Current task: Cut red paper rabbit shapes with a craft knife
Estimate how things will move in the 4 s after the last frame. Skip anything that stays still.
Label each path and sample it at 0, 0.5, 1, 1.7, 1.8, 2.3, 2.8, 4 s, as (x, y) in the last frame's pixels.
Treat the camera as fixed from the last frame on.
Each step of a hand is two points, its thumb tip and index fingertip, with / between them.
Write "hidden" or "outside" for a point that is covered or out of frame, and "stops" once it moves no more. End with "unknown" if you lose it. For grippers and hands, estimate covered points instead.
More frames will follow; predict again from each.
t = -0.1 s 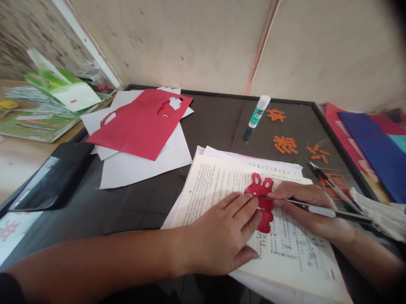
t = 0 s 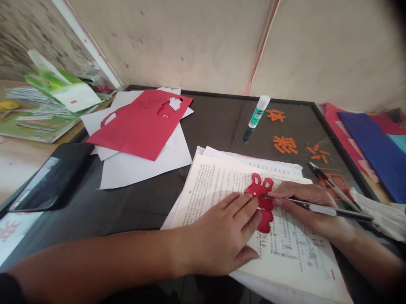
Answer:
slim craft knife: (320, 209) (320, 213) (319, 212) (320, 211) (320, 212) (319, 212) (319, 213) (336, 205)
left hand: (260, 256)/(260, 214) (260, 256)/(260, 214) (260, 256)/(261, 214) (261, 256)/(260, 214) (261, 256)/(260, 214) (260, 256)/(260, 214) (261, 256)/(260, 214) (272, 196)/(268, 185)
right hand: (275, 200)/(270, 198) (276, 203)/(268, 199) (275, 201)/(268, 199) (276, 201)/(268, 199) (276, 201)/(268, 199) (275, 202)/(267, 199) (275, 202)/(266, 199) (292, 185)/(301, 180)

